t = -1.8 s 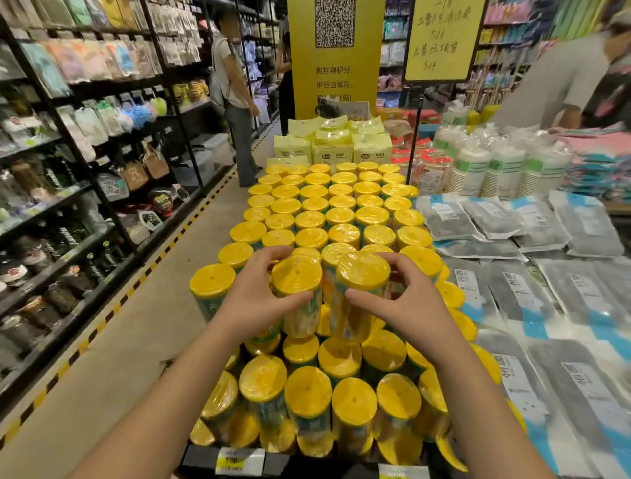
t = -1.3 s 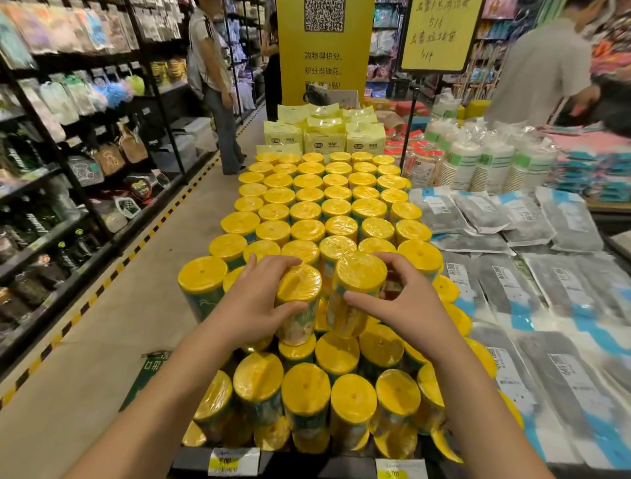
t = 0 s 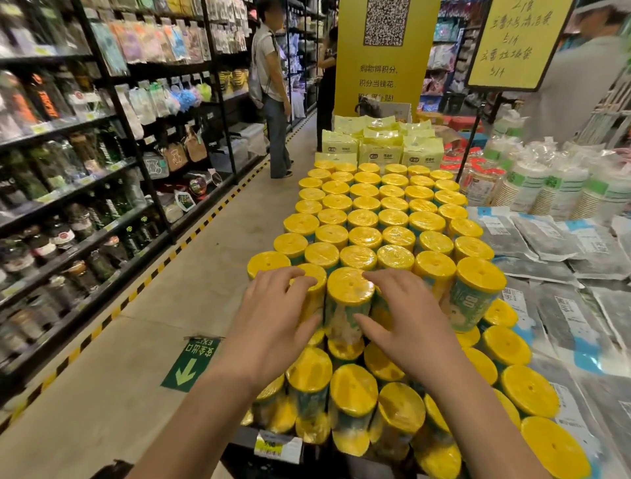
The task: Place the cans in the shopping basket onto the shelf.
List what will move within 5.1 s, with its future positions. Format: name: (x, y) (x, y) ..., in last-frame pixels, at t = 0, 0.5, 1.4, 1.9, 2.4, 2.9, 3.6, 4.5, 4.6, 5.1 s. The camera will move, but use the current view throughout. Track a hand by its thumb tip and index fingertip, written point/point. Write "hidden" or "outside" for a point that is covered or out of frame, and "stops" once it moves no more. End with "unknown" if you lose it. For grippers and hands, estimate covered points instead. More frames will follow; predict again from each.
yellow-lidded can with orange label: outside outside outside outside outside outside outside outside (21, 466) outside
left hand: (322, 314)/(315, 278) (186, 461)/(169, 415) outside outside outside outside outside outside outside outside
right hand: (355, 317)/(364, 271) (229, 429)/(207, 385) outside outside outside outside outside outside/(27, 450) outside/(13, 423) outside

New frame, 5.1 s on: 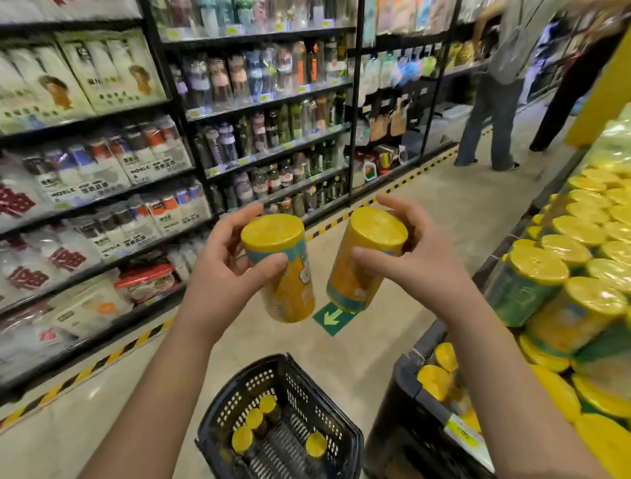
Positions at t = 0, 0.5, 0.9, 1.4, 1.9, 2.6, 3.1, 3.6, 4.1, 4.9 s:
yellow-lidded can with orange label: (280, 265) (441, 261) outside outside outside outside outside outside outside hidden
yellow-lidded can with orange label: (366, 257) (568, 299) outside hidden hidden hidden outside outside outside hidden
left hand: (291, 260)/(264, 210) (445, 260)/(436, 194) outside outside outside outside outside outside outside (262, 450)/(244, 410)
right hand: (353, 253)/(377, 197) (551, 284)/(599, 225) outside unknown

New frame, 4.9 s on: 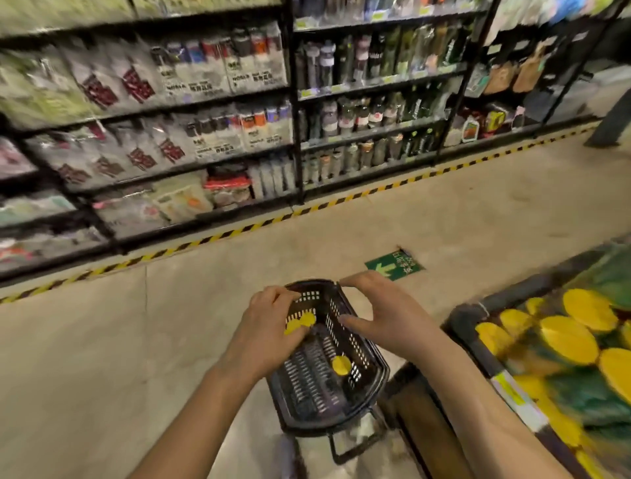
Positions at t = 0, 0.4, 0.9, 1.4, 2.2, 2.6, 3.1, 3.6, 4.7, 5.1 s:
yellow-lidded can with teal label: (293, 326) (293, 326) (293, 326) (293, 326) (286, 327) (283, 328) (281, 297) (286, 199) (569, 213) outside
yellow-lidded can with orange label: hidden (292, 321) (292, 321) (292, 321) (290, 326) (291, 330) (302, 297) (329, 203) outside outside
left hand: (308, 327)/(299, 293) (277, 304)/(272, 280) (288, 328)/(283, 314) (285, 344)/(281, 331) (287, 346)/(279, 329) (288, 341)/(278, 325) (289, 314)/(279, 291) (291, 215)/(281, 180) (576, 211)/(602, 145) outside
right hand: (340, 316)/(340, 280) (302, 285)/(301, 264) (306, 321)/(302, 306) (305, 330)/(300, 319) (300, 334)/(291, 322) (297, 338)/(291, 324) (300, 308)/(302, 286) (328, 212)/(334, 176) outside outside

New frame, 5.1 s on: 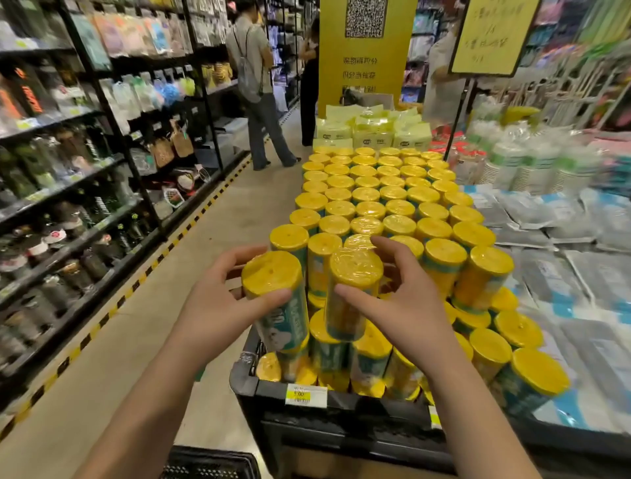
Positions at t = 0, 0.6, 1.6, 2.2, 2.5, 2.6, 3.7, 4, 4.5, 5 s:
yellow-lidded can with teal label: (277, 298) (289, 278) (287, 280) (287, 274) stops
yellow-lidded can with orange label: (352, 291) (345, 283) (328, 285) stops
left hand: (286, 294)/(270, 250) (302, 276)/(284, 244) (303, 285)/(273, 250) (238, 335)/(209, 295) (148, 439)/(120, 392) (120, 473)/(93, 429) outside outside outside outside
right hand: (337, 288)/(370, 233) (332, 286)/(365, 231) (313, 287)/(341, 247) (248, 332)/(244, 290) (167, 413)/(151, 368) (139, 434)/(121, 391) outside outside outside outside

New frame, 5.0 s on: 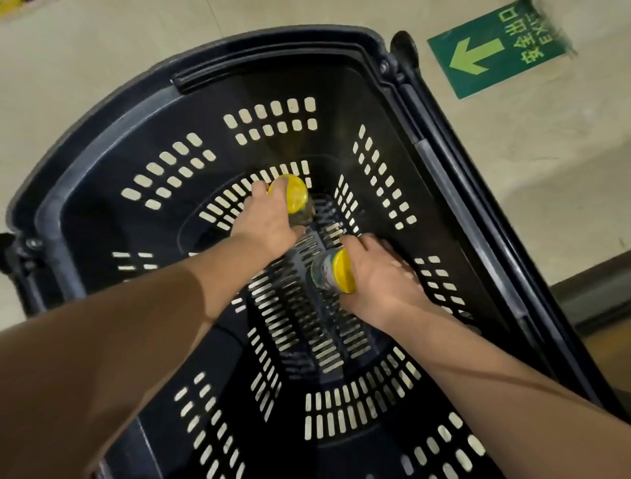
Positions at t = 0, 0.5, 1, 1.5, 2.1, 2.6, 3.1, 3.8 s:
left hand: (304, 229)/(286, 178) (301, 225)/(274, 182) unknown

